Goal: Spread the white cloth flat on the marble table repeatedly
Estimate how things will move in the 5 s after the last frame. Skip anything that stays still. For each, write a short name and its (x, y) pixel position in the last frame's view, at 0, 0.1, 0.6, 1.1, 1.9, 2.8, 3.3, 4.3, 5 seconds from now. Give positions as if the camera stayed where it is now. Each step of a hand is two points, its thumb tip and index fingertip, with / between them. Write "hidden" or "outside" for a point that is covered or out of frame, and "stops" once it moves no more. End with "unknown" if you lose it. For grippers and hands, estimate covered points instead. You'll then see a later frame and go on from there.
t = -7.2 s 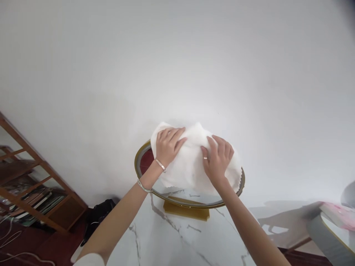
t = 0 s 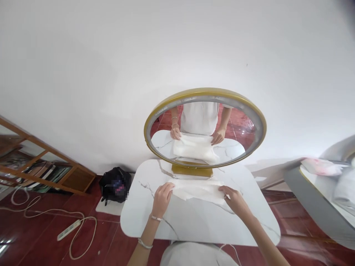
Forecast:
white cloth with scalloped edge: (197, 192) (198, 192) (199, 193) (253, 239) (227, 211) (226, 193) (225, 190) (235, 194) (234, 188)
left hand: (170, 189)/(176, 187) (171, 190)/(174, 190) (171, 185)/(171, 186) (190, 196)/(183, 195) (214, 185)/(213, 174) (215, 171)/(211, 165) (213, 169)/(211, 167) (232, 177)/(232, 168) (241, 177)/(239, 168)
right hand: (227, 196)/(218, 191) (224, 194)/(221, 198) (244, 192)/(244, 192) (321, 210)/(324, 199) (233, 196)/(238, 186) (225, 181)/(225, 173) (227, 181)/(226, 174) (239, 181)/(242, 170) (245, 192)/(247, 179)

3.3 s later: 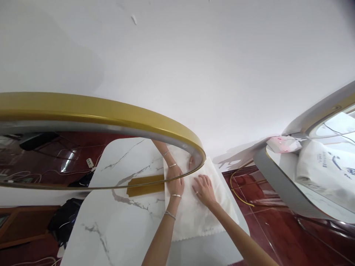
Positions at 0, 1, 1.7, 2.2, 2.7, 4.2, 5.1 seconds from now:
white cloth with scalloped edge: (194, 199) (204, 204) (204, 195) (206, 198) (205, 202) (179, 232) (118, 225)
left hand: (180, 176)/(179, 173) (200, 182)/(200, 171) (210, 178)/(208, 167) (206, 222)/(202, 204) (200, 220)/(196, 207) (166, 210)/(163, 196) (117, 202)/(115, 190)
right hand: (195, 189)/(194, 180) (208, 184)/(209, 172) (214, 196)/(215, 182) (216, 201)/(217, 188) (217, 214)/(220, 202) (179, 209)/(180, 194) (127, 202)/(125, 190)

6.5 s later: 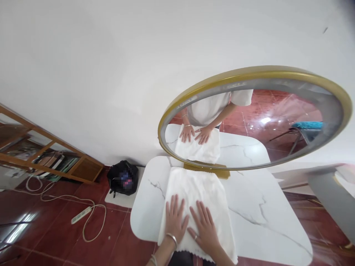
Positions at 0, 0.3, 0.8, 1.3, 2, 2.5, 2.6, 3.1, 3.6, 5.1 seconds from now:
white cloth with scalloped edge: (196, 207) (197, 206) (161, 200) (189, 204) (235, 209) (244, 231) (248, 237) (254, 251) (244, 247) (286, 132)
left hand: (184, 214)/(184, 200) (186, 213)/(186, 199) (150, 204)/(148, 193) (177, 211)/(176, 199) (214, 188)/(213, 184) (232, 203)/(240, 195) (236, 206)/(242, 201) (238, 217)/(246, 219) (238, 225)/(248, 226) (327, 98)/(335, 70)
right hand: (189, 226)/(190, 208) (190, 224)/(191, 207) (155, 214)/(153, 200) (186, 223)/(184, 209) (229, 230)/(229, 215) (247, 214)/(251, 202) (246, 210)/(245, 200) (260, 222)/(248, 218) (255, 219)/(241, 209) outside

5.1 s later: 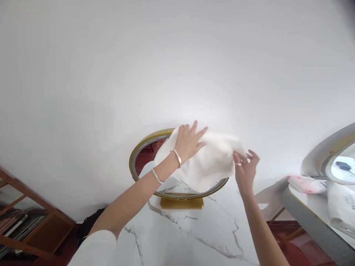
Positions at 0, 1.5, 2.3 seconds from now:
white cloth with scalloped edge: (203, 157) (200, 161) (158, 163)
left hand: (206, 139)/(205, 127) (221, 148)/(219, 151) (143, 157)/(141, 148)
right hand: (234, 155)/(248, 149) (228, 160)/(225, 153) (153, 154)/(143, 149)

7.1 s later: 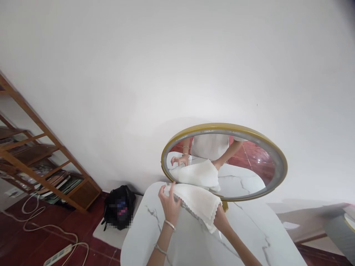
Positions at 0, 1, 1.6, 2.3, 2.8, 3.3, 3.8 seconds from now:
white cloth with scalloped edge: (197, 202) (209, 244) (221, 250) (240, 245) outside (237, 263) outside
left hand: (177, 196)/(174, 186) (182, 226)/(195, 225) (192, 234)/(194, 234) (192, 230)/(187, 226) (207, 215)/(200, 214) (217, 234)/(220, 228) (224, 227)/(224, 211)
right hand: (203, 205)/(206, 195) (237, 252)/(223, 241) (252, 244)/(249, 247) outside (323, 255)/(318, 241) (248, 251)/(252, 241) (254, 253)/(257, 238)

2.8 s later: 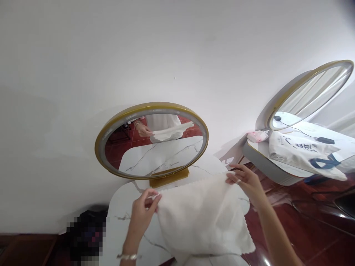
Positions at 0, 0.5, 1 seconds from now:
white cloth with scalloped edge: (202, 218) (201, 208) (207, 206)
left hand: (160, 195)/(157, 196) (185, 198)/(186, 192) (190, 189)/(187, 178)
right hand: (229, 174)/(229, 166) (205, 195)/(208, 186) (210, 193)/(210, 183)

